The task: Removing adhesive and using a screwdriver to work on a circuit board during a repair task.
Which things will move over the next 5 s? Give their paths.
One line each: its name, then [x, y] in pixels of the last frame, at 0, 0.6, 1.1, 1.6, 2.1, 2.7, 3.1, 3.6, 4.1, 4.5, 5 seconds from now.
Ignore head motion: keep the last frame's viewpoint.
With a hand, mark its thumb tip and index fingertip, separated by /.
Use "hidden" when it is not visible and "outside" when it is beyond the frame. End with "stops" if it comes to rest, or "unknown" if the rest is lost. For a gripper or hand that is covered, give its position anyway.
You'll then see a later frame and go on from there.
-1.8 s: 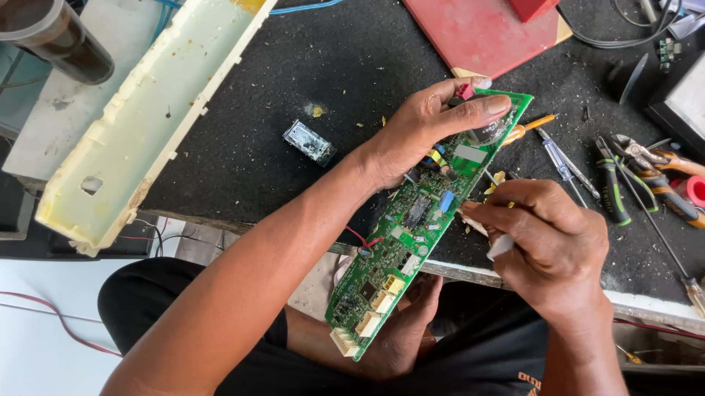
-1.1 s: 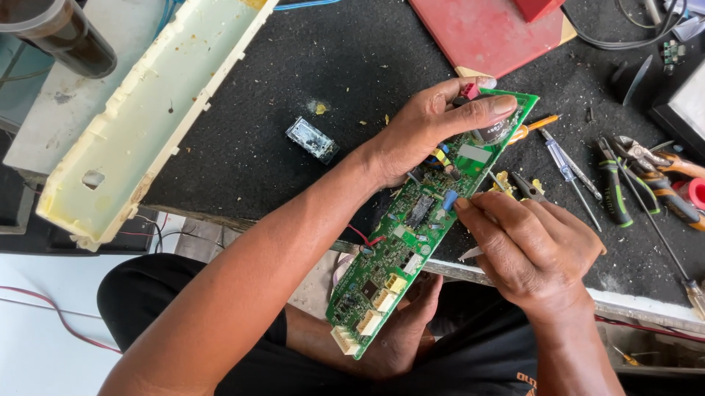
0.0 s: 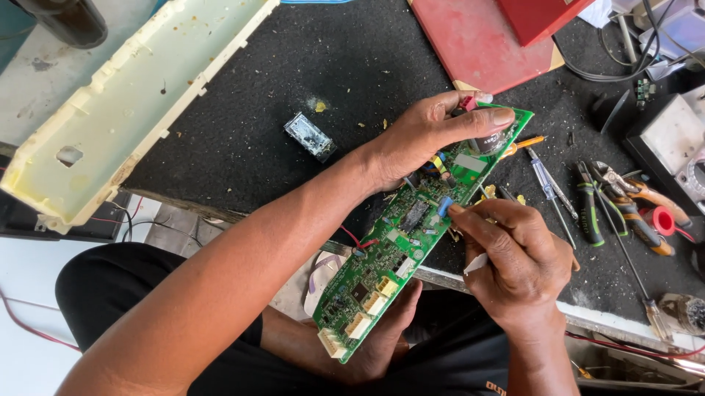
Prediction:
green circuit board: [416, 225] [416, 220] [418, 210] [418, 207] [419, 208] [422, 210] [424, 204] [415, 202] stops
silver cutter blade: [476, 263] [490, 234] [486, 207] [480, 212] [476, 207] [485, 205] [473, 195] [469, 191] [460, 192] [466, 184] [465, 184]
left hand: [504, 118]/[507, 123] [503, 121]/[490, 111] [502, 134]/[481, 83] [501, 137]/[488, 94] [498, 135]/[485, 88] [494, 128]/[487, 85] [483, 110]/[480, 60] [469, 89]/[477, 57] [468, 88]/[480, 56] stops
right hand: [464, 214]/[455, 210] [502, 239]/[479, 213] [487, 216]/[492, 192] [475, 206]/[469, 201] [480, 210]/[474, 199] [478, 206]/[484, 197] [467, 197]/[472, 187] [471, 199]/[474, 192] [460, 198]/[466, 203] [470, 192]/[479, 196] [469, 191]/[478, 194]

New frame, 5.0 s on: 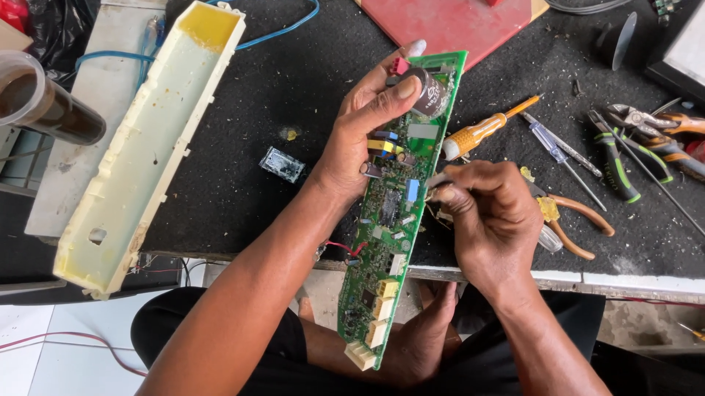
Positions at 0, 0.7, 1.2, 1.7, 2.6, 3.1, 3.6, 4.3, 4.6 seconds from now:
green circuit board: [392, 209] [394, 212] [397, 212] [407, 209] [425, 203] stops
silver cutter blade: [441, 180] [439, 187] [455, 190] [479, 175] [483, 183] [494, 195] [502, 194] stops
left hand: [412, 86]/[426, 45] [416, 89]/[433, 49] [419, 93]/[432, 43] [430, 101]/[436, 31] [456, 130]/[436, 31] [456, 131]/[433, 32] [455, 129]/[431, 31] [464, 138]/[437, 35] [469, 137]/[441, 33]
right hand: [447, 187]/[457, 187] [442, 193]/[454, 194] [455, 210]/[453, 178] [463, 183]/[490, 172] [472, 189]/[471, 173] [481, 197]/[472, 194] [495, 195]/[481, 193] [454, 175]/[460, 182] [470, 168]/[465, 185]

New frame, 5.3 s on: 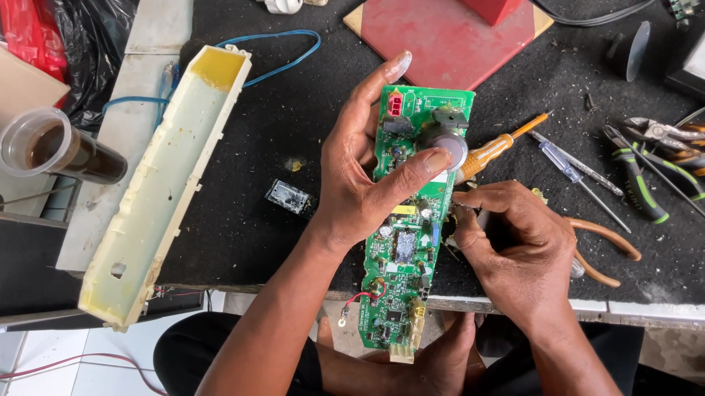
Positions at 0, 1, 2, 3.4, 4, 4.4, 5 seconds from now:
green circuit board: [409, 225] [407, 228] [403, 231] [414, 239] [415, 241] [409, 238] [407, 234]
silver cutter blade: [476, 212] [472, 224] [496, 225] hidden [482, 257] [488, 263] [469, 282]
left hand: [440, 156]/[400, 62] [421, 137]/[402, 62] [366, 100]/[402, 83] [388, 154]/[390, 115] [372, 142]/[385, 113] [383, 110]/[452, 112] [369, 128]/[379, 91]
right hand: [467, 209]/[458, 206] [440, 221]/[453, 201] [476, 209]/[464, 205] [457, 220]/[425, 213] [454, 226]/[446, 216] [476, 235]/[451, 227] [449, 256]/[445, 247]

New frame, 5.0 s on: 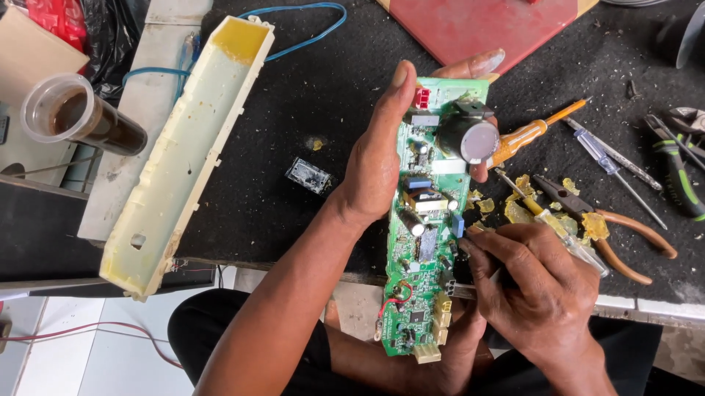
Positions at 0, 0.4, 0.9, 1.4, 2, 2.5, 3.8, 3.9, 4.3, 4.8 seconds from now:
green circuit board: [430, 220] [412, 210] [394, 250] [353, 297] [354, 324] [356, 335] [364, 327] [364, 329] [365, 338] [369, 354]
silver cutter blade: [496, 272] [515, 256] [467, 318] [417, 383] [407, 369] [412, 373] [457, 370] [449, 353] [429, 339] [431, 346]
left hand: [398, 108]/[409, 69] [364, 52]/[446, 31] [241, 182]/[298, 98] [159, 330]/[211, 174] outside/[203, 192] outside/[203, 205] outside/[201, 215] outside/[199, 217] outside/[201, 228] outside/[213, 261]
right hand: [476, 244]/[472, 236] [506, 261]/[508, 227] [435, 392]/outside outside/[434, 373] [422, 373]/[417, 363] [425, 369]/[424, 366] [436, 373]/[423, 357] [430, 371]/[422, 346] [419, 364]/[405, 348] [427, 378]/[409, 360]

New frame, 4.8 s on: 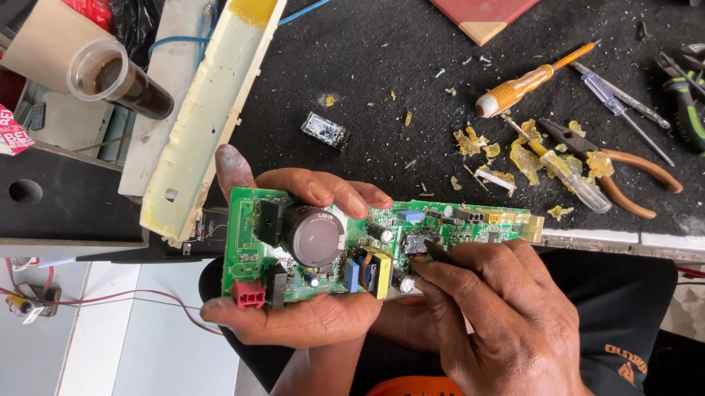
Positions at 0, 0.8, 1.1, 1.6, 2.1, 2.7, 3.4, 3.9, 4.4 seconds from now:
green circuit board: [381, 245] [367, 254] [379, 262] [392, 273] [393, 278] [401, 278] [412, 285] [422, 292] [427, 302]
silver cutter blade: [437, 253] [476, 321] [485, 337] hidden hidden hidden [456, 332] hidden hidden
left hand: [200, 321]/[246, 167] [171, 262]/[224, 126] [187, 246]/[255, 123] [218, 258]/[306, 138] [222, 272]/[311, 139] [230, 265]/[322, 142] [228, 244]/[304, 142] [228, 263]/[307, 148] [227, 296]/[315, 174]
right hand: [433, 278]/[417, 267] [636, 286]/[637, 237] [516, 358]/[489, 327] [459, 342]/[437, 309] [460, 350]/[440, 313] [458, 354]/[434, 319] [454, 369]/[448, 335] [458, 371]/[452, 334] [455, 360]/[439, 345]

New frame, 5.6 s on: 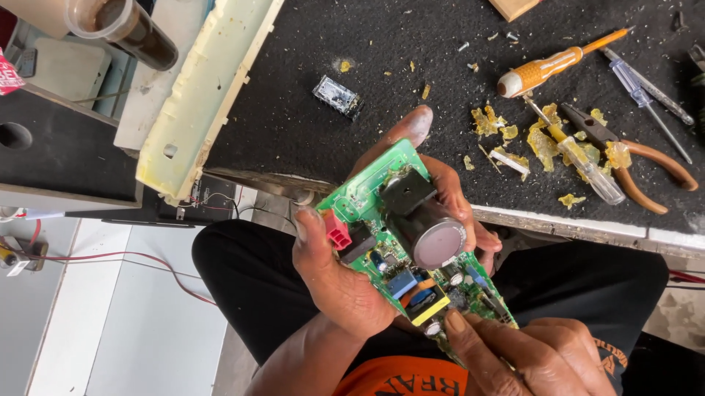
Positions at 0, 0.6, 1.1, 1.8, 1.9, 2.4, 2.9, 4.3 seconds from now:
green circuit board: [424, 270] [422, 259] [429, 260] [420, 261] [415, 257] [418, 237] [411, 164] [417, 154]
silver cutter blade: hidden [455, 295] [466, 305] [477, 316] [470, 321] [631, 181] [682, 131] [704, 146]
left hand: [302, 207]/[426, 116] [323, 177]/[433, 102] [353, 178]/[462, 115] [324, 153]/[431, 98] [322, 145]/[426, 95] [323, 118]/[413, 83] [327, 48]/[396, 26] [333, 39]/[413, 23]
right hand: [470, 345]/[455, 312] [468, 305]/[455, 295] [471, 316]/[454, 298] [491, 362]/[479, 315] [492, 364]/[478, 330] [675, 196]/[664, 180] outside [598, 290]/[586, 282]

